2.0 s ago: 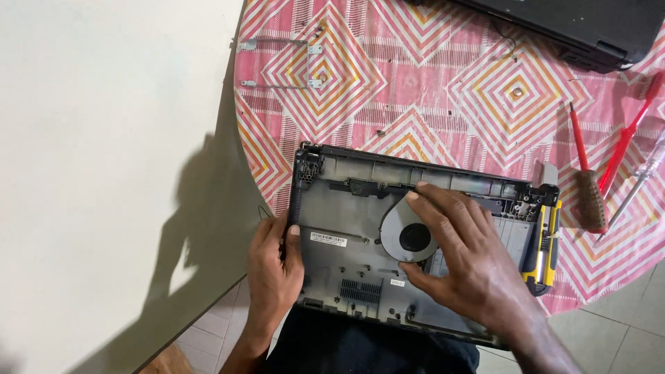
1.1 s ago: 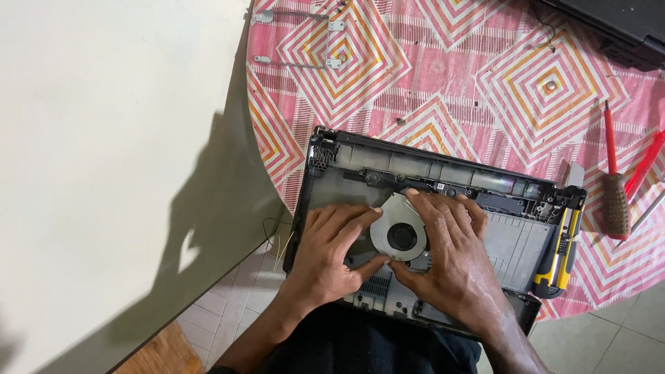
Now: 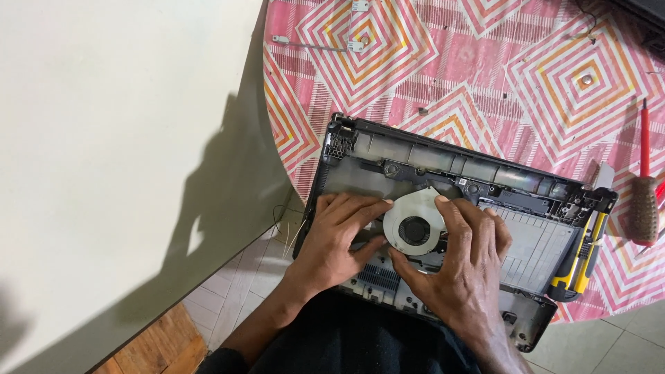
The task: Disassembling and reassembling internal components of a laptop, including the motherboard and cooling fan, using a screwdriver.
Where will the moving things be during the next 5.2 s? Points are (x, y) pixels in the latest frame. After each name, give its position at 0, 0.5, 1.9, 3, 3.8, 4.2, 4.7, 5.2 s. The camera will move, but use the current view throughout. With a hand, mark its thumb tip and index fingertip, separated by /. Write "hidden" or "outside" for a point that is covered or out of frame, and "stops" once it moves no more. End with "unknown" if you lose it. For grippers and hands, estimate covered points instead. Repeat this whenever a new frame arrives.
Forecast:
silver cooling fan: (415, 222) (414, 222) (415, 232) (409, 227) (389, 270) (386, 290) (399, 256) (418, 242)
left hand: (388, 237)/(390, 204) (395, 258)/(395, 203) (395, 256)/(395, 206) (395, 256)/(386, 210) (364, 310)/(383, 252) (369, 291)/(379, 239) (395, 279)/(386, 221) (400, 263)/(392, 219)
right hand: (394, 249)/(442, 203) (386, 248)/(452, 210) (446, 274)/(503, 228) (460, 247)/(471, 236) (407, 305)/(416, 284) (420, 296)/(419, 284) (420, 280)/(437, 245) (417, 275)/(433, 238)

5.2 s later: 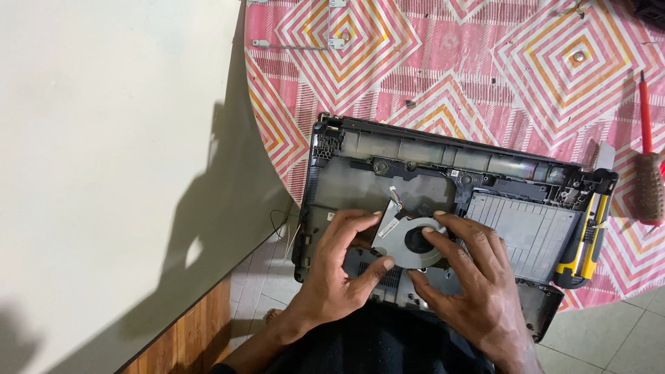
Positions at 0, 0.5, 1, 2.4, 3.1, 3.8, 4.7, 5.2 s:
silver cooling fan: (409, 239) (402, 239) (411, 214) (412, 209) (411, 219) (415, 238) (440, 270) (439, 231)
slim black plastic bracket: (389, 168) (389, 168) (389, 168) (389, 168) (389, 168) (389, 168) (389, 168) (377, 189)
left hand: (391, 262)/(381, 217) (368, 204)/(367, 190) (390, 219)/(384, 176) (398, 237)/(390, 183) (397, 250)/(387, 191) (377, 238)/(380, 237) (385, 234)/(384, 216) (350, 196)/(348, 180)
right hand: (413, 271)/(425, 233) (420, 267)/(413, 231) (428, 243)/(420, 204) (428, 239)/(425, 199) (431, 249)/(424, 206) (446, 240)/(437, 217) (426, 306)/(453, 232) (426, 272)/(459, 197)

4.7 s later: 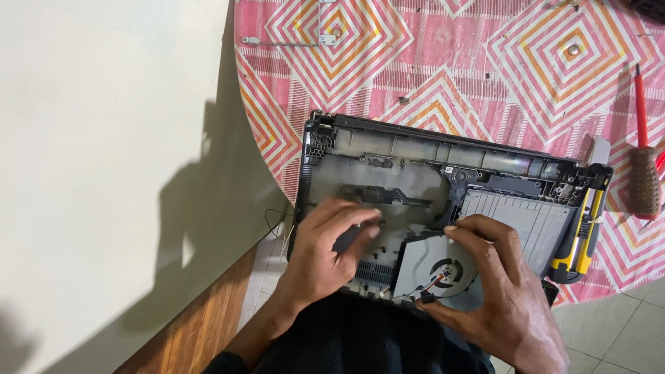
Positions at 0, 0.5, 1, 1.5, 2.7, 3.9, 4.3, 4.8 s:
silver cooling fan: (434, 268) (433, 230) (399, 196) (395, 193) (395, 220) (396, 206) stops
slim black plastic bracket: (382, 194) (367, 186) (328, 179) (347, 169) (310, 169) (296, 176) (293, 177) (317, 185)
left hand: (378, 233)/(377, 214) (343, 195)/(340, 179) (321, 200)/(321, 180) (337, 207)/(351, 197) (368, 272)/(340, 198) (350, 212)/(330, 180) (354, 213)/(328, 180) (385, 239)/(353, 186)
right hand: (421, 305)/(447, 230) (420, 270)/(453, 194) (412, 234)/(407, 161) (435, 224)/(403, 157) (401, 273)/(393, 179) (408, 236)/(389, 171) (422, 231)/(389, 173) (425, 226)/(390, 171)

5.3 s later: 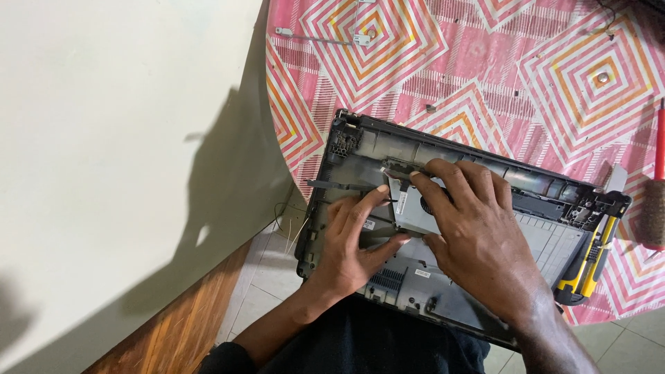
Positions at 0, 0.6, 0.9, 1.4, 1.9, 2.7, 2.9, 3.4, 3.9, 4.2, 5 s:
slim black plastic bracket: (348, 187) (372, 173) (388, 165) (382, 162) (392, 159) (394, 161) (394, 159) (393, 159) (383, 166) (389, 168) (406, 238)
L-shaped black speaker module: (534, 205) (534, 205) (488, 194) (506, 201) (549, 210) (490, 199) (481, 198) (474, 197) (483, 202) stops
left hand: (408, 240)/(382, 192) (417, 235)/(413, 180) (414, 235)/(427, 181) (411, 237)/(422, 180) (418, 241)/(430, 179) (411, 239)/(431, 180) (414, 240)/(431, 179) (414, 240)/(429, 179) (415, 246)/(423, 187) (422, 241)/(428, 186) (398, 278)/(429, 269)
right hand: (424, 241)/(416, 177) (501, 234)/(493, 184) (513, 207)/(508, 192) (543, 218)/(531, 210) (598, 216)/(591, 216) (538, 207)/(526, 201) (538, 211)/(513, 200) (528, 212)/(506, 201) (516, 250)/(532, 245) (449, 258)/(464, 241) (405, 287)/(419, 252)

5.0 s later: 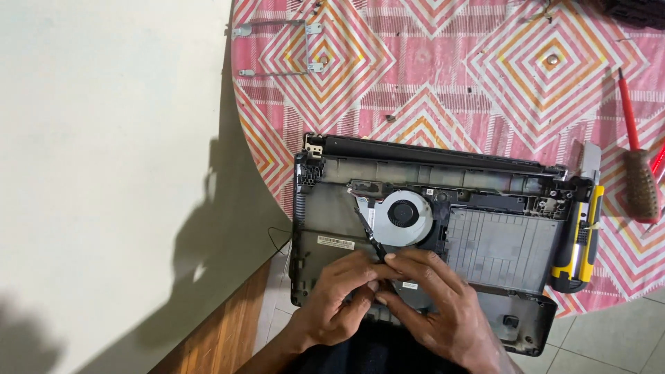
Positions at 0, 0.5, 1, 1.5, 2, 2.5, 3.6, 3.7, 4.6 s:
slim black plastic bracket: (376, 247) (396, 238) (406, 234) (424, 208) (391, 192) (361, 192) (357, 196) (357, 193) (347, 192)
left hand: (373, 287)/(400, 275) (342, 228)/(339, 194) (335, 215)/(343, 190) (345, 206)/(353, 196) (357, 214)/(352, 208) (362, 224)/(354, 217) (360, 225)/(354, 212) stops
right hand: (383, 296)/(389, 260) (412, 269)/(414, 244) (427, 247)/(427, 233) (443, 223)/(447, 205) (416, 205)/(412, 185) (384, 198)/(375, 186) (386, 184)/(375, 182) (386, 181)/(376, 180) (367, 198)/(364, 185)

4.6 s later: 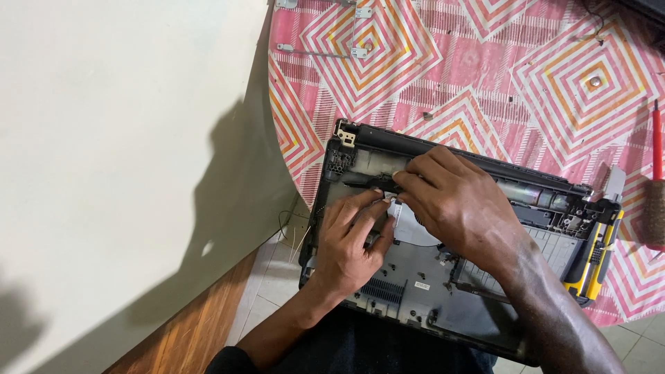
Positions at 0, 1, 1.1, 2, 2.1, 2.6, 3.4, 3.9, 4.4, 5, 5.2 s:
silver cooling fan: (414, 226) (414, 226) (414, 226) (414, 226) (414, 226) (414, 226) (414, 226) (414, 226) (427, 220) stops
slim black plastic bracket: (382, 184) (390, 179) (422, 160) (417, 186) (416, 191) (415, 187) (399, 188) (401, 188) (423, 188) stops
left hand: (394, 216)/(389, 202) (392, 216)/(389, 204) (394, 219)/(389, 203) (392, 187)/(417, 169) (402, 189)/(411, 168) (379, 207)/(377, 197) (387, 213)/(379, 194) (399, 209)/(391, 181) (405, 195)/(412, 174) (411, 194)/(419, 174) (411, 195)/(422, 179)
right hand: (402, 193)/(401, 179) (411, 187)/(409, 167) (441, 179)/(444, 156) (440, 197)/(435, 168) (441, 199)/(434, 184) (451, 184)/(444, 191) (430, 189)/(423, 195) (441, 192)/(416, 191) (434, 247)/(446, 222) (422, 248)/(427, 225) (417, 249)/(428, 229)

